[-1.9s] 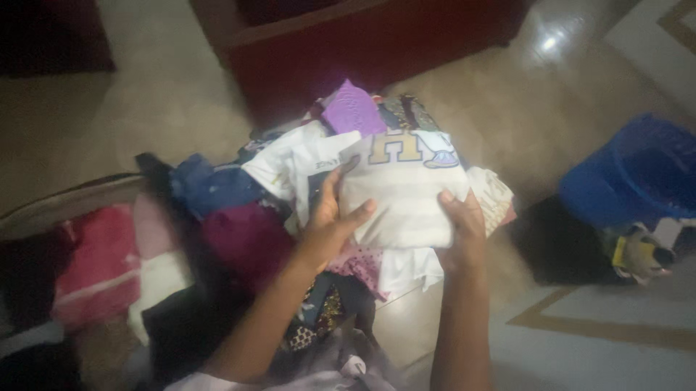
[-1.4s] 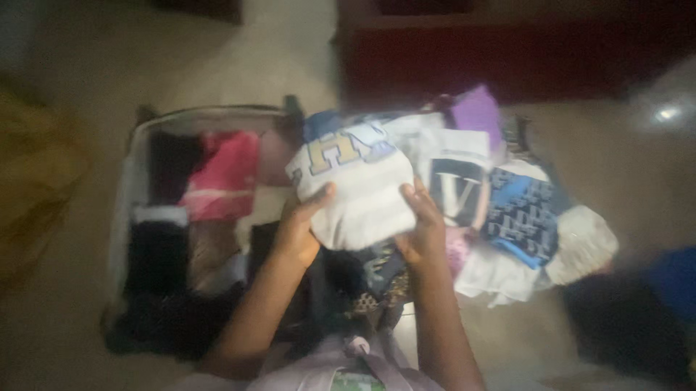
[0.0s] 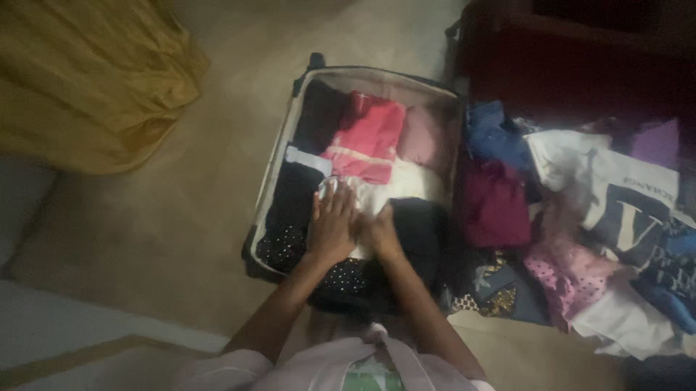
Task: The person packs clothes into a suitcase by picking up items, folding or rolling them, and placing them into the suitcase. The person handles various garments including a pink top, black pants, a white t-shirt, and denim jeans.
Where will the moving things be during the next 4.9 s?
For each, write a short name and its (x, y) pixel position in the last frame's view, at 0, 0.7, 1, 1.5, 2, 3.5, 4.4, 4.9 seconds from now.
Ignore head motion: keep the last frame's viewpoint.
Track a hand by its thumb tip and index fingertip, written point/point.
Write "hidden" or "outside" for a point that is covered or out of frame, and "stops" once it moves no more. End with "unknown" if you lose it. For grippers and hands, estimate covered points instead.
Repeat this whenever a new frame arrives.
cream shirt with gold letters: (355, 209) (332, 218) stops
navy and blue Dior-print garment: (692, 262) (692, 262) (692, 262) (690, 255) outside (413, 189) (411, 170) (424, 194)
left hand: (362, 218)/(349, 185) (458, 202)/(457, 165) (597, 245)/(610, 209) outside outside (406, 177)/(398, 171) (409, 170)/(386, 144) (586, 213)/(585, 179)
right hand: (363, 212)/(374, 207) (486, 203)/(496, 185) (650, 247)/(666, 240) outside outside (431, 190)/(456, 164) (421, 193)/(438, 168) (649, 230)/(676, 222)

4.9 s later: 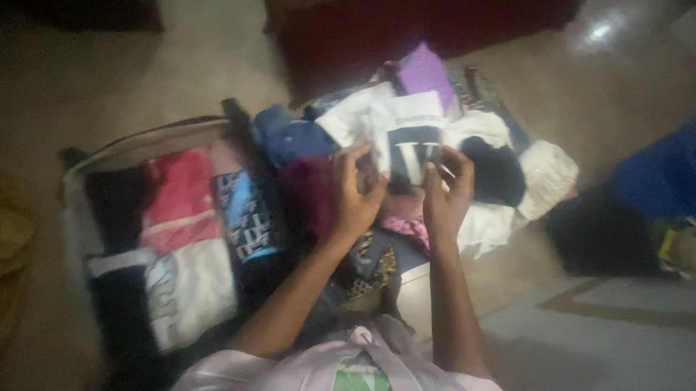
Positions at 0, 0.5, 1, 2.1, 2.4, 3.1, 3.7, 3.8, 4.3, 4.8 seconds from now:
white Exchange logo t-shirt: (411, 141) (407, 147) (310, 174) (191, 222) (201, 220) (184, 222) stops
light pink top: hidden hidden (423, 172) (423, 172) (423, 172) (423, 172) (409, 167) (410, 167) (418, 167) (390, 179)
left hand: (383, 175)/(364, 150) (401, 161)/(386, 143) (301, 183)/(302, 169) (195, 221)/(154, 202) (203, 222)/(188, 203) (333, 193)/(326, 171) (398, 172)/(383, 154) (400, 172)/(387, 151) (401, 183)/(404, 150) (372, 174)/(372, 161)
right hand: (429, 166)/(445, 150) (422, 158)/(426, 158) (336, 192)/(348, 164) (207, 262)/(200, 217) (210, 250)/(208, 215) (355, 185)/(367, 152) (432, 181)/(453, 165) (442, 176)/(451, 165) (446, 175)/(441, 168) (419, 181)/(407, 162)

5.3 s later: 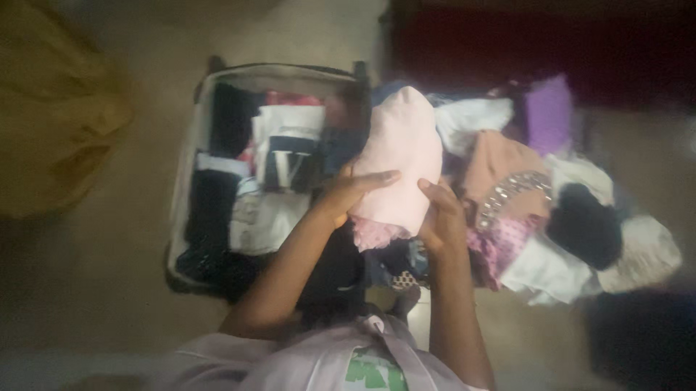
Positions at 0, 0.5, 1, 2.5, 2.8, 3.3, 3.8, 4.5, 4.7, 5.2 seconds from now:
light pink top: (397, 168) (248, 174) (246, 145) (231, 138) stops
small black garment: (584, 225) (584, 225) (584, 225) (584, 225) (584, 225) (574, 214) (607, 207) (425, 147) (366, 164) (284, 156)
left hand: (392, 177)/(396, 160) (249, 183)/(256, 171) (243, 147)/(239, 145) (380, 163)/(382, 128) (485, 186)/(493, 161) (553, 232)/(541, 198) (583, 207)/(557, 185) (409, 162)/(393, 137) (354, 169)/(340, 150) (275, 165)/(263, 149)
right hand: (424, 184)/(412, 163) (276, 163)/(263, 154) (261, 134)/(261, 128) (380, 155)/(400, 128) (502, 176)/(530, 161) (588, 230)/(597, 240) (622, 226)/(634, 217) (441, 170)/(447, 152) (386, 171)/(392, 152) (306, 169)/(323, 133)

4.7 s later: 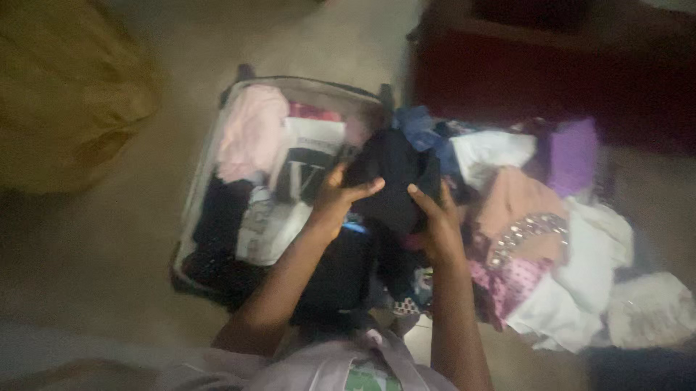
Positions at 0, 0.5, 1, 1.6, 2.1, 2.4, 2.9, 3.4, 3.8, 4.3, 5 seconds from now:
small black garment: (394, 181) (307, 163) (354, 119) (371, 122) (369, 130) (374, 124) stops
blue denim jeans: (422, 130) (422, 130) (422, 130) (422, 130) (422, 130) (422, 130) (423, 134) (420, 127) (422, 129) (469, 124) (321, 138)
left hand: (379, 184)/(365, 161) (297, 170)/(286, 151) (334, 127)/(321, 103) (359, 136)/(344, 121) (353, 131)/(347, 121) (365, 139)/(355, 122) (409, 149)/(404, 132) (416, 151)/(410, 133) (412, 152)/(404, 134) (392, 150)/(382, 132) (322, 130)/(289, 99)
right hand: (412, 189)/(419, 169) (330, 177)/(350, 142) (370, 134)/(385, 113) (356, 150)/(367, 123) (357, 156)/(368, 128) (405, 159)/(411, 135) (400, 162)/(420, 136) (401, 151)/(415, 139) (411, 149)/(423, 142) (491, 138)/(482, 126) (356, 125)/(346, 125)

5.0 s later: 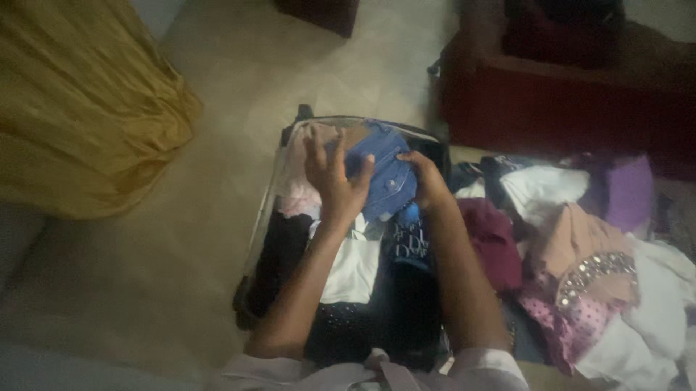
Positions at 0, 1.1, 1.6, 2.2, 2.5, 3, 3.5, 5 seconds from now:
blue denim jeans: (375, 168) (370, 161) (371, 151) stops
maroon garment: (489, 241) (489, 241) (489, 241) (494, 229) (513, 215) (425, 204) (363, 212) (289, 212)
left hand: (372, 160)/(343, 131) (369, 161)/(363, 141) (441, 190)/(432, 164) (478, 209)/(470, 183) (479, 212)/(470, 186) (437, 222)/(414, 169) (412, 238)/(389, 187) (366, 229)/(356, 188)
right hand: (402, 155)/(390, 155) (373, 183)/(390, 174) (446, 241)/(459, 200) (465, 240)/(480, 212) (517, 231)/(506, 221) (439, 228)/(422, 207) (410, 230)/(380, 206) (398, 229)/(397, 208)

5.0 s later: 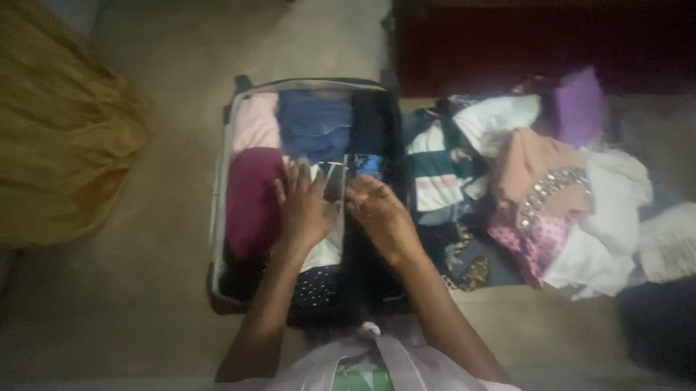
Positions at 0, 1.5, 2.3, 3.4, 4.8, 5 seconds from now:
green, white and pink striped garment: (437, 168) (454, 150) (393, 189) (363, 182) (363, 211) (354, 225)
left hand: (337, 205)/(318, 167) (436, 164)/(431, 137) (322, 164)/(365, 133) (353, 240)/(352, 190) (326, 206)/(327, 167) (333, 211)/(336, 189)
right hand: (366, 198)/(363, 178) (438, 164)/(439, 152) (418, 196)/(422, 182) (405, 185)/(402, 165) (390, 210)/(374, 185) (378, 225)/(360, 187)

